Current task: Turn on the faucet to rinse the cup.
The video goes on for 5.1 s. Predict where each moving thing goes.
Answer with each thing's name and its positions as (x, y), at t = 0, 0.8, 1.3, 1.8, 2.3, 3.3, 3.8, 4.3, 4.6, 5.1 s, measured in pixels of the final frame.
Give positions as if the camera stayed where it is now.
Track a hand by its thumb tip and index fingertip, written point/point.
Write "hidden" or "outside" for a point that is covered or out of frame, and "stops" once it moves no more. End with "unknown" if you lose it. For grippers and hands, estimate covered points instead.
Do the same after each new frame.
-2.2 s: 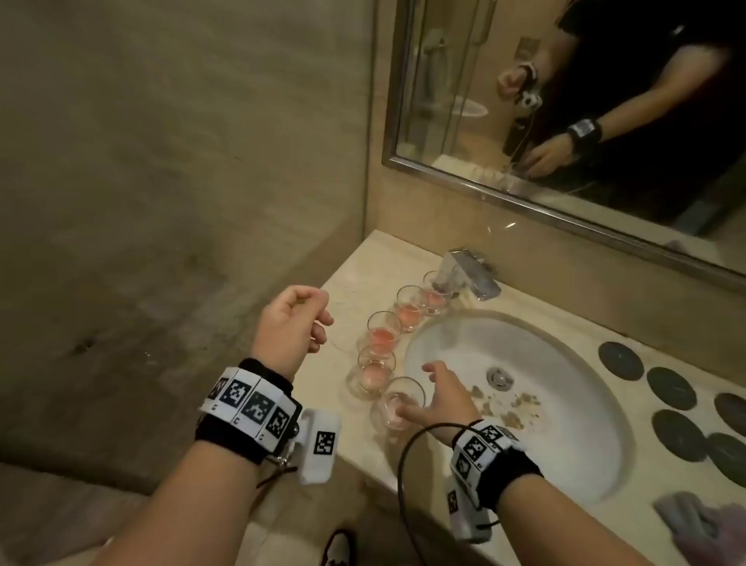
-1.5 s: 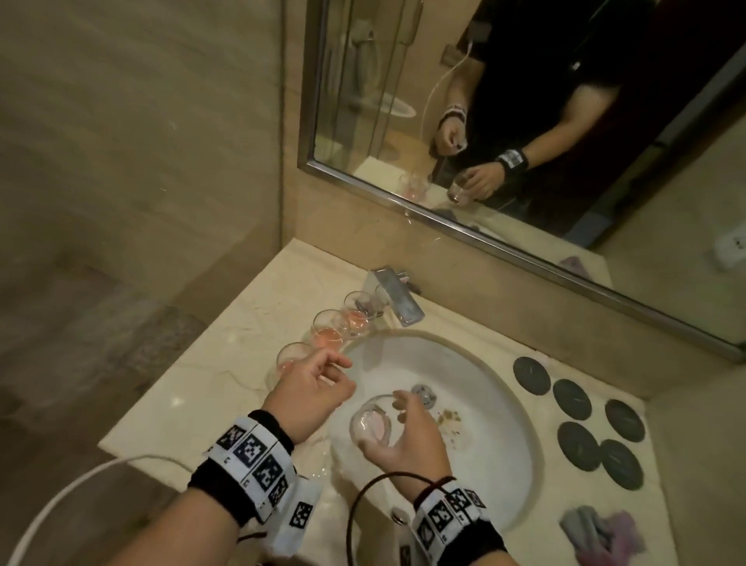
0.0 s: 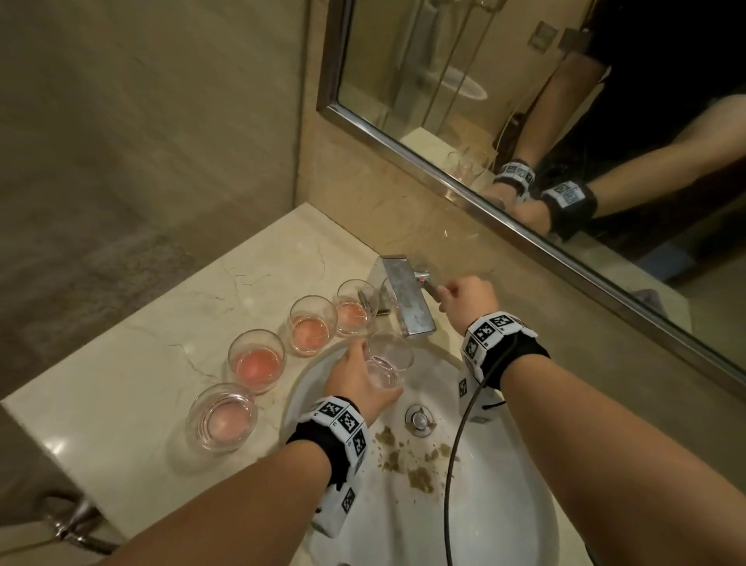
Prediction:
clear drinking glass: (386, 363) (400, 358) (407, 360) (413, 373) (408, 377) (418, 366) (415, 368) (415, 368) (423, 374) (482, 399)
left hand: (405, 385)/(371, 338) (413, 388)/(383, 341) (412, 388)/(390, 352) (401, 399)/(387, 375) (422, 376)/(390, 361) (421, 380)/(403, 357) (415, 385)/(390, 347) (414, 377)/(392, 349) (411, 387)/(385, 366) (436, 405)/(416, 406)
right hand: (437, 287)/(438, 304) (449, 323)/(446, 328) (386, 383)/(397, 364) (411, 376)/(399, 369) (417, 376)/(394, 378) (436, 366)/(405, 373) (436, 364)/(400, 377) (434, 359)/(398, 375) (445, 363)/(415, 379) (470, 382)/(489, 373)

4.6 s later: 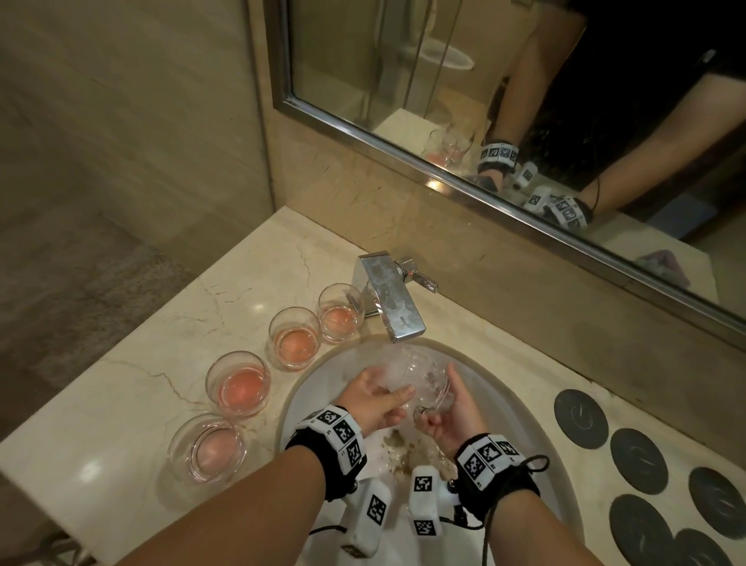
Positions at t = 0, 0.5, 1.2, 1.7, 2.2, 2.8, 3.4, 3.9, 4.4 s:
clear drinking glass: (417, 379) (473, 400) (451, 452) (431, 475) (471, 354) (454, 307) (443, 296) stops
left hand: (409, 391)/(383, 369) (435, 409)/(417, 410) (437, 445)/(435, 441) (458, 524)/(420, 440) (364, 486)/(353, 467) (279, 467)/(275, 450) (232, 487)/(239, 443) (179, 476)/(122, 400) (234, 485)/(203, 411)
right hand: (443, 361)/(415, 381) (467, 383)/(489, 369) (453, 482)/(474, 454) (403, 526)/(446, 440) (438, 369)/(488, 344) (430, 309)/(474, 300) (417, 297)/(458, 291) (413, 404)/(446, 387) (299, 489)/(309, 469)

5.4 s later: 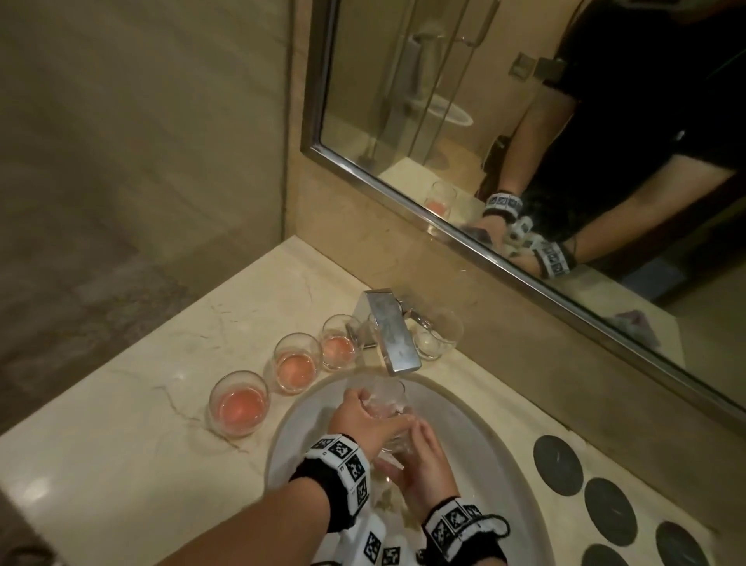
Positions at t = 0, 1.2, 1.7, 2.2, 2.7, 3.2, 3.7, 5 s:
clear drinking glass: (386, 408) (399, 407) (406, 409) (405, 407) (400, 403) (401, 402) (401, 402) (429, 432)
left hand: (411, 417)/(372, 391) (409, 400)/(387, 385) (411, 410)/(387, 381) (411, 417)/(392, 380) (407, 415)/(388, 381) (405, 423)/(393, 378) (405, 420)/(391, 383) (411, 445)/(390, 427)
right hand: (408, 420)/(396, 412) (414, 400)/(396, 411) (427, 399)/(396, 415) (432, 397)/(396, 411) (421, 400)/(399, 407) (430, 391)/(403, 408) (426, 396)/(395, 409) (457, 404)/(460, 409)

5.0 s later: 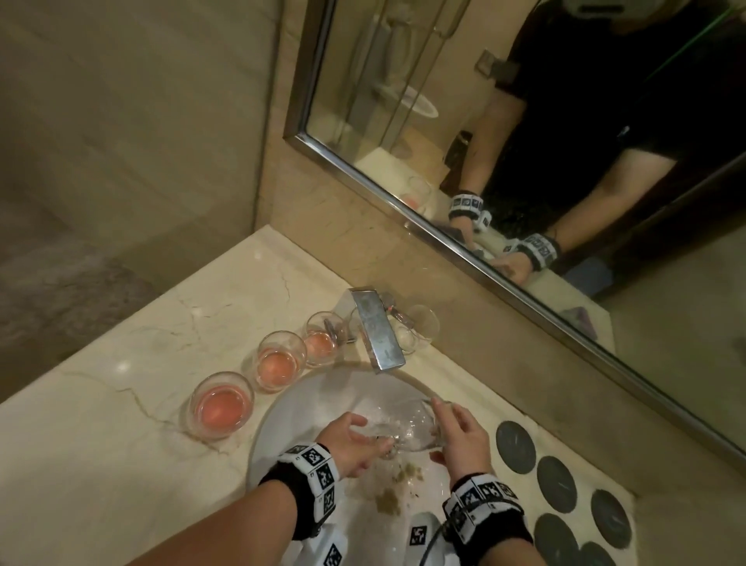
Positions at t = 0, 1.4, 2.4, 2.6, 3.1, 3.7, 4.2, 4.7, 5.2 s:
clear drinking glass: (410, 426) (386, 498) (445, 358) (442, 360) (444, 359) stops
clear drinking glass: (221, 404) (221, 404) (221, 404) (221, 404) (221, 404) (224, 401) (243, 407) (359, 409) (378, 404)
left hand: (393, 439)/(370, 421) (394, 522)/(366, 463) (339, 440)/(331, 434) (336, 436)/(329, 431) (323, 440)/(317, 437) (247, 423)/(177, 369) (263, 441)/(224, 382) (386, 429)/(349, 385) (399, 408)/(367, 376)
right hand: (436, 398)/(437, 402) (352, 560)/(392, 478) (420, 364)/(461, 355) (419, 363)/(460, 357) (427, 362)/(467, 356) (391, 415)/(432, 398) (363, 476)/(393, 450) (355, 456)/(376, 428) (399, 407)/(371, 405)

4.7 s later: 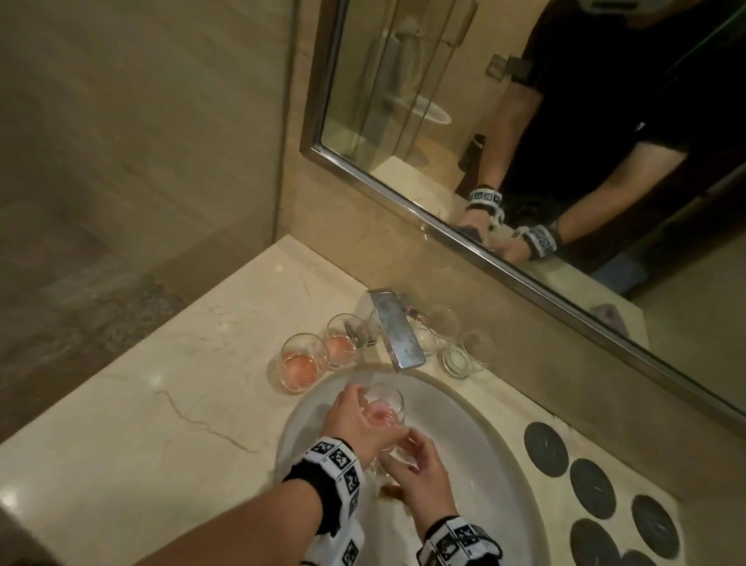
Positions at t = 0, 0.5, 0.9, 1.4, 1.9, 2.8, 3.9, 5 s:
clear drinking glass: (381, 410) (401, 405) (407, 408) (407, 417) (398, 402) (407, 401) (404, 404) (430, 438)
left hand: (408, 428)/(370, 386) (421, 407)/(388, 377) (415, 415)/(390, 388) (409, 422)/(368, 401) (408, 409)/(380, 378) (417, 412)/(393, 383) (407, 415)/(383, 375) (412, 440)/(393, 442)
right hand: (379, 455)/(399, 428) (422, 408)/(394, 406) (428, 407)/(400, 409) (428, 396)/(440, 400) (417, 400)/(392, 407) (427, 392)/(400, 406) (426, 394)/(395, 410) (416, 432)/(436, 418)

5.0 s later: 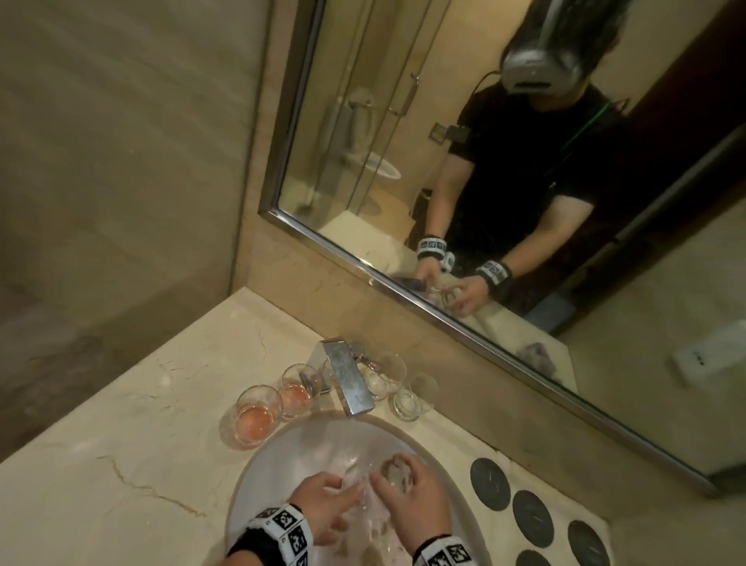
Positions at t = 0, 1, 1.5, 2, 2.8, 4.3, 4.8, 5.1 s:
clear drinking glass: (382, 481) (378, 480) (448, 484) (454, 425) (458, 425) (445, 417) stops
clear drinking glass: (256, 415) (256, 415) (256, 415) (256, 415) (258, 416) (349, 455) (363, 462) (354, 455)
left hand: (365, 485)/(348, 489) (386, 468)/(359, 441) (432, 490)/(416, 440) (345, 454)/(335, 437) (285, 450)/(254, 425) (375, 449)/(341, 444) (343, 481)/(319, 484) (335, 469)/(316, 472)
right hand: (368, 476)/(386, 460) (355, 511)/(391, 463) (414, 494)/(460, 459) (431, 428)/(465, 415) (435, 427)/(481, 419) (370, 462)/(351, 461) (388, 456)/(364, 462) (380, 451)/(352, 464)

